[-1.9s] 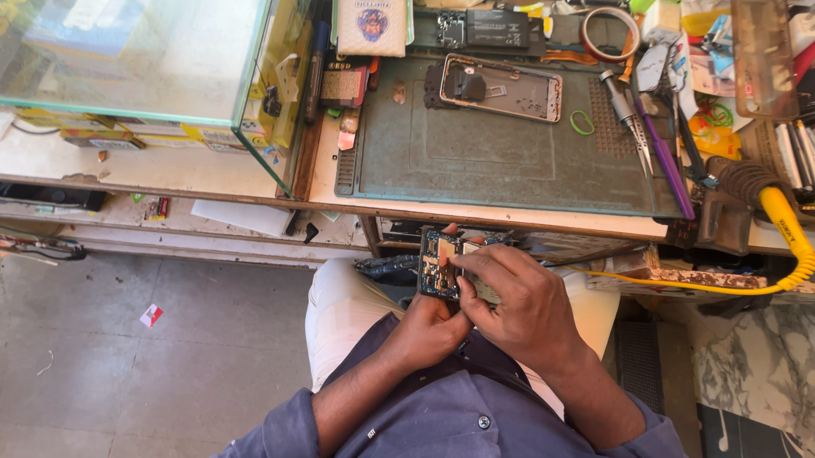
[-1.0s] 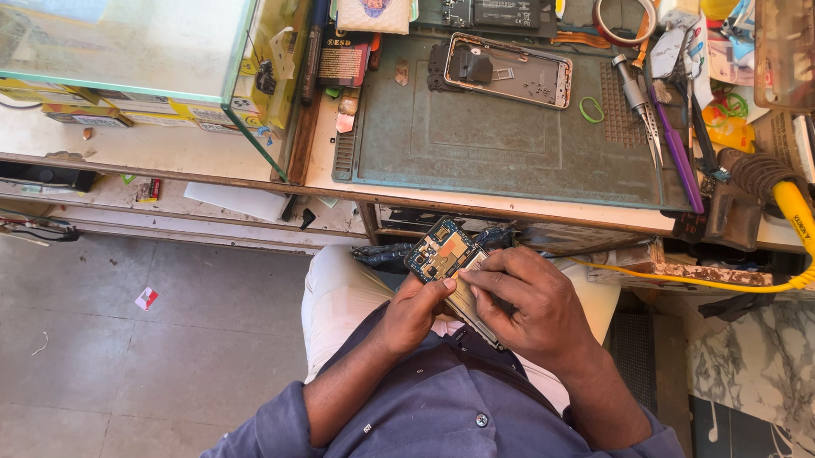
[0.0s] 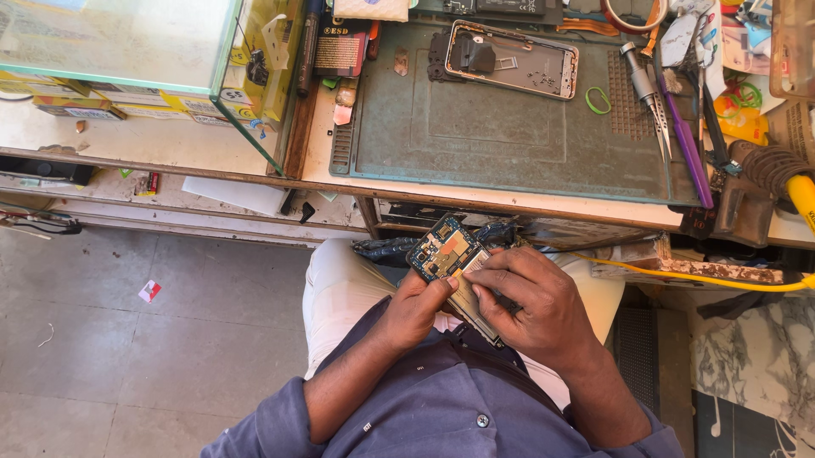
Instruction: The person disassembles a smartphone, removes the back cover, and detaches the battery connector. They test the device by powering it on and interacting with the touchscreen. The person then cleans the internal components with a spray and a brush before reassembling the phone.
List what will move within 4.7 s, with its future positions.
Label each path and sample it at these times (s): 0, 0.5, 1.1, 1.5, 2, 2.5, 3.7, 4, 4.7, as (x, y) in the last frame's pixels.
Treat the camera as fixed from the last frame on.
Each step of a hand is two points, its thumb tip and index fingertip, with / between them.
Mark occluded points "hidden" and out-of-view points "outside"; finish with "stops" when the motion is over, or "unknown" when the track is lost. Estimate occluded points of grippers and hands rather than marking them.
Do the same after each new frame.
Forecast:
opened smartphone with exposed battery: (465, 280) (464, 280) (463, 281) (464, 282) (465, 283) (463, 282) (463, 282) (461, 284) (444, 280)
left hand: (452, 279)/(468, 263) (453, 279)/(470, 266) (448, 275)/(463, 262) (446, 279)/(461, 263) (448, 281)/(464, 270) (448, 280)/(464, 270) (447, 281)/(465, 268) (445, 275)/(460, 263) (426, 261)/(444, 243)

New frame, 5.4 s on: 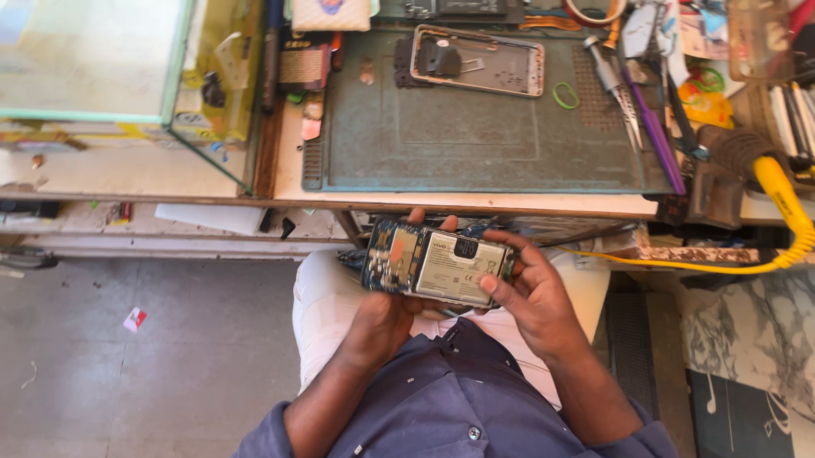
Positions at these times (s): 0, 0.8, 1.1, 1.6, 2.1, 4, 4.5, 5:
opened smartphone with exposed battery: (437, 263) (466, 312) (464, 309) (465, 307) (466, 311) (435, 306) (422, 294) (431, 271)
clear spray bottle: hidden hidden hidden hidden hidden outside (791, 128) (627, 248)
left hand: (382, 266)/(420, 212) (440, 297)/(483, 275) (447, 302)/(490, 281) (449, 303)/(488, 278) (437, 290)/(474, 272) (416, 257)/(453, 270) (402, 249)/(433, 255) (418, 227)/(439, 240)
right hand: (485, 282)/(487, 237) (489, 282)/(502, 269) (492, 281)/(499, 267) (489, 280)/(503, 268) (483, 279)/(496, 262) unknown

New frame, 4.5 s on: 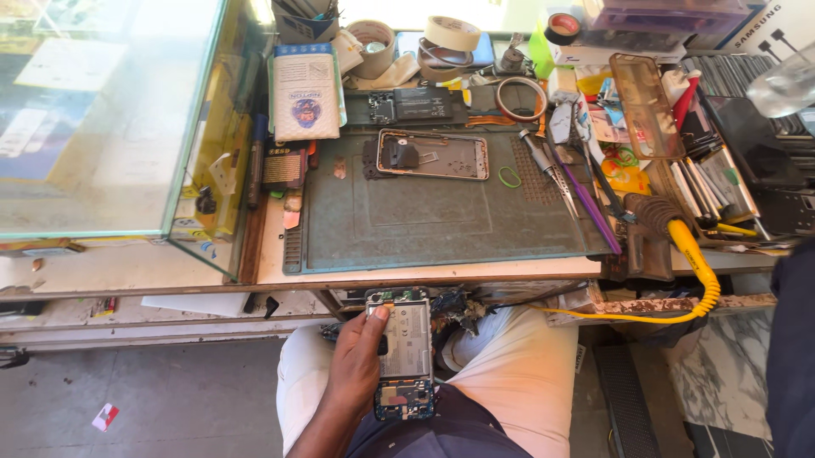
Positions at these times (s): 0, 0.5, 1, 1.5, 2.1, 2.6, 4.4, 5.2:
opened smartphone with exposed battery: (402, 352) (409, 330) (413, 320) (417, 324) (421, 316) (420, 314) (425, 354) (426, 364)
clear spray bottle: (656, 201) (556, 301) (469, 387) (467, 380) (458, 376) (458, 375) hidden (785, 112)
purple toothbrush: (587, 200) (587, 200) (587, 200) (587, 200) (587, 200) (587, 200) (587, 200) (595, 164)
left hand: (381, 311)/(410, 315) (394, 290)/(414, 300) (401, 295)/(411, 304) (407, 299)/(414, 303) (415, 306)/(424, 305) (412, 303)/(419, 311) (410, 317)/(426, 328) (412, 322)/(430, 336)

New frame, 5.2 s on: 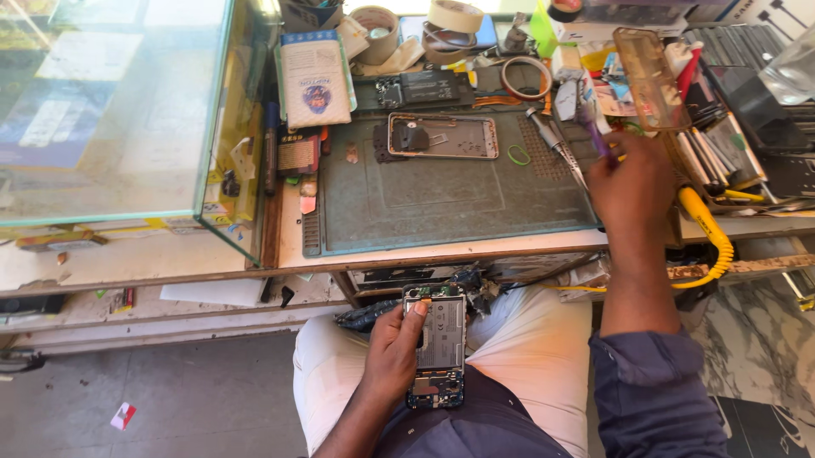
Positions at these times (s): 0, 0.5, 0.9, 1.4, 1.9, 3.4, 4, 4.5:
purple toothbrush: (597, 137) (490, 304) (488, 299) (478, 299) (482, 297) (493, 285) (478, 296) (486, 299)
right hand: (601, 159)/(602, 141) (492, 316)/(488, 293) (487, 310)/(483, 289) (480, 310)/(477, 292) (481, 306)/(478, 288) (493, 297)/(493, 281) (478, 305)/(476, 288) (485, 306)/(482, 291)

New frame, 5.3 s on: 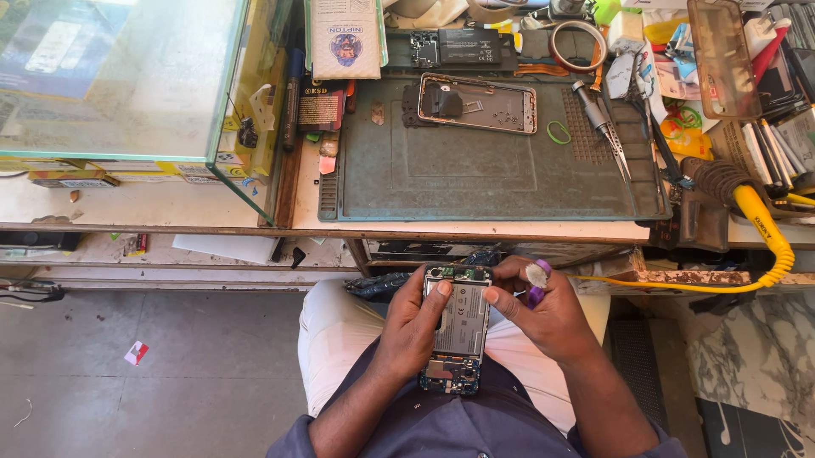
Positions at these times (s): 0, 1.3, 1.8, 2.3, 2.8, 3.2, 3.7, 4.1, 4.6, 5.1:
opened smartphone with exposed battery: (456, 328) (454, 324) (457, 326) (452, 328) (454, 328) (446, 324) (443, 324) (438, 304) (445, 268) (481, 266)
purple toothbrush: (536, 285) (537, 303) (538, 296) (525, 285) (526, 280) (524, 260) (646, 101) (628, 135) stops
left hand: (446, 282)/(461, 275) (444, 282)/(455, 281) (443, 284)/(457, 279) (438, 278)/(449, 280) (435, 277)/(454, 274) (425, 270)/(441, 271) (419, 269)/(437, 267) (401, 256)/(418, 243) (381, 241)/(402, 224) (435, 276)/(432, 255)
right hand: (489, 296)/(487, 279) (480, 304)/(486, 291) (485, 301)/(487, 287) (481, 295)/(480, 281) (482, 291)/(479, 279) (503, 278)/(503, 253) (627, 141)/(639, 115) (546, 209)/(544, 185) (483, 314)/(485, 268) (529, 274)/(527, 252)

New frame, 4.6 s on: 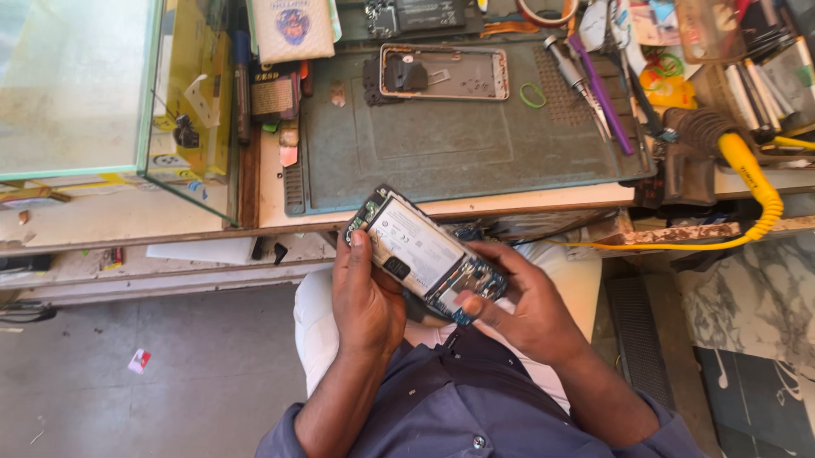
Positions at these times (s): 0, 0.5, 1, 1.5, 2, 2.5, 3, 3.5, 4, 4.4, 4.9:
opened smartphone with exposed battery: (424, 256) (463, 249) (461, 247) (467, 251) (468, 255) (472, 260) (471, 264) (471, 293) (447, 281) (435, 271) (423, 294)
left hand: (353, 234)/(374, 213) (415, 265)/(411, 242) (428, 275)/(416, 258) (435, 285)/(420, 267) (440, 291)/(425, 273) (445, 296)/(430, 281) (447, 300)/(443, 283) (438, 321)/(471, 292) (462, 341)/(460, 255) (456, 342)/(427, 231) (424, 273)/(409, 216)
right hand: (466, 301)/(467, 251) (514, 254)/(511, 230) (506, 269)/(500, 232) (509, 262)/(505, 234) (509, 262)/(511, 235) (511, 264)/(516, 241) (507, 264)/(507, 238) (503, 274)/(493, 245) (478, 302)/(474, 232) (450, 357)/(443, 264) (465, 365)/(424, 300)

